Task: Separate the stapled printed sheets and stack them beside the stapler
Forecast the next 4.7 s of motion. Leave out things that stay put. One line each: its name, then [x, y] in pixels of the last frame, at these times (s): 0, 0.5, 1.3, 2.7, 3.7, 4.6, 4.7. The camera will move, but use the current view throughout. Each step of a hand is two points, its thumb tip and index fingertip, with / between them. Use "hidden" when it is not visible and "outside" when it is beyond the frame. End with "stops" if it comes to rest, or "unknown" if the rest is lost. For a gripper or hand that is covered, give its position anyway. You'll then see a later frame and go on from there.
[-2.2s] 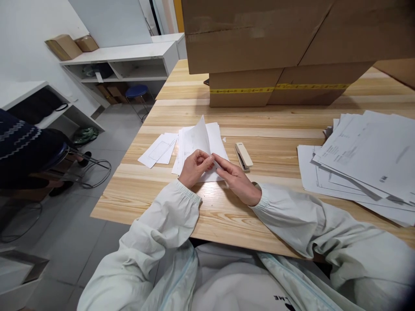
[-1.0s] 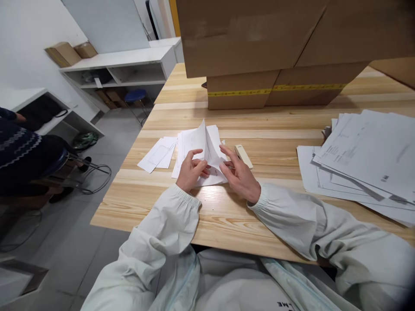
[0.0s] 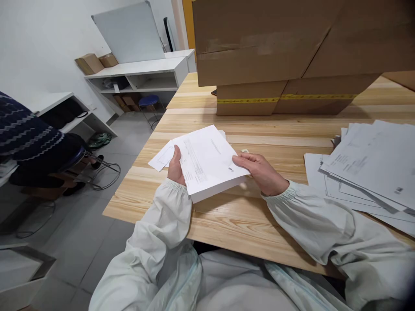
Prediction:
printed sheet with small dark mark: [209, 159] [210, 146] [212, 154] [384, 46] [213, 140] [267, 188] [272, 187]
printed sheet with text paragraphs: [219, 187] hidden hidden [226, 170] [178, 146] hidden hidden
left hand: [178, 139]/[198, 141] [195, 150]/[203, 150] unknown
right hand: [231, 157]/[233, 166] [235, 160]/[233, 164] [242, 158]/[227, 158] [382, 79]/[373, 84] [246, 154]/[241, 134] [273, 197]/[269, 191] [280, 195]/[273, 187]

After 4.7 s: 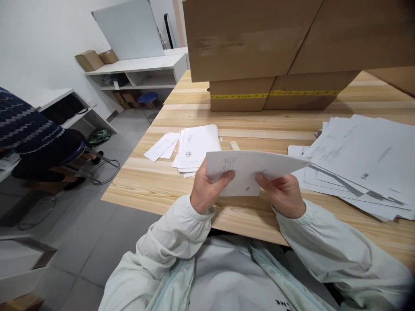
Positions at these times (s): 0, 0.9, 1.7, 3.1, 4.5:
printed sheet with small dark mark: [250, 172] [269, 192] [265, 205] [322, 142] [322, 142]
left hand: [235, 171]/[225, 157] [247, 189]/[251, 181] [242, 185]/[248, 178] [211, 164]/[210, 155] [212, 158]/[211, 162]
right hand: [255, 177]/[250, 171] [279, 178]/[283, 160] [215, 143]/[212, 144] [315, 142]/[313, 134] [216, 144]/[215, 152]

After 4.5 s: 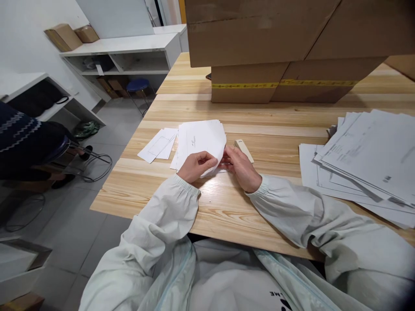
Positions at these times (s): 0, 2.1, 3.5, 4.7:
cover sheet with round logo: [202, 143] [202, 134] [291, 52] [226, 113]
sheet with small photo and text: hidden [227, 171] [220, 171] [215, 170]
left hand: [219, 160]/[217, 164] [161, 128]/[180, 125] [210, 159]/[211, 154] [193, 139]/[201, 143]
right hand: [224, 144]/[222, 153] [226, 148]/[225, 144] [314, 68]/[309, 97] [263, 139]/[257, 135]

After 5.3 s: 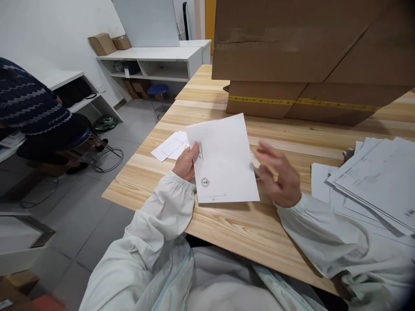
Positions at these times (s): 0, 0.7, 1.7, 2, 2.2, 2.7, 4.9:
cover sheet with round logo: [223, 161] [268, 180] [301, 218] [294, 218] [287, 215] [278, 212] [390, 183]
left hand: [199, 140]/[206, 138] [243, 179]/[241, 178] [265, 204]/[275, 197] [265, 206]/[273, 199] [258, 202]/[266, 195] [252, 201]/[261, 196] [219, 170]/[220, 161]
right hand: [259, 169]/[255, 155] [266, 187]/[259, 177] [332, 195]/[328, 179] [280, 160]/[270, 157] [248, 159]/[243, 158] [248, 156]/[248, 160] [364, 162]/[352, 150]

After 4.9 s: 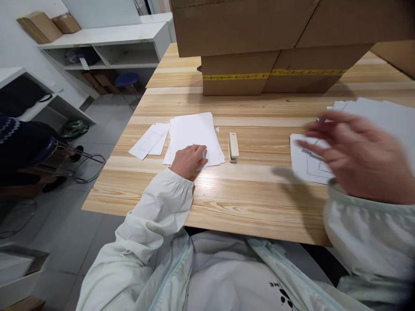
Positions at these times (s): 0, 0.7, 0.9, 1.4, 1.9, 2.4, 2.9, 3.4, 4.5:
left hand: [204, 159]/[204, 150] [207, 161]/[204, 149] [208, 159]/[203, 149] [205, 157]/[204, 149] [207, 157]/[203, 149] [204, 152]/[200, 149] [198, 146]/[195, 151] [198, 135]/[196, 147] [206, 141]/[197, 146]
right hand: [332, 125]/[321, 115] [209, 136]/[205, 137] [211, 131]/[207, 130] [210, 135]/[206, 133] [210, 133]/[208, 129] [209, 138]/[207, 133] [208, 142]/[206, 142] [209, 141]/[205, 134] [204, 138]/[201, 142]

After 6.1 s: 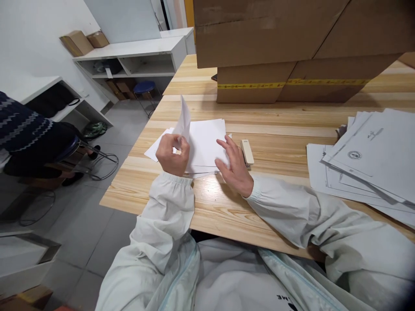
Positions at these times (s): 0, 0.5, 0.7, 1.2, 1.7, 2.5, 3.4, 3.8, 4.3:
form sheet with printed table: [183, 128] [203, 138] [208, 138] [208, 138] [220, 125] [217, 145] [299, 45] [304, 43] [374, 19]
second form sheet with printed table: hidden hidden hidden hidden hidden [217, 106] [226, 160] stops
left hand: [183, 139]/[182, 143] [218, 157]/[220, 160] [224, 162]/[224, 165] [223, 163]/[225, 165] [165, 131]/[169, 119] [185, 132]/[206, 133] [211, 147]/[217, 146] [212, 148]/[218, 147] [209, 147]/[216, 144]
right hand: [217, 160]/[215, 141] [226, 143]/[220, 128] [227, 145]/[220, 142] [227, 154]/[217, 145] [237, 140]/[235, 137] [235, 135]/[228, 135] [316, 69]/[311, 80] [327, 63]/[324, 71] [397, 44]/[393, 44]

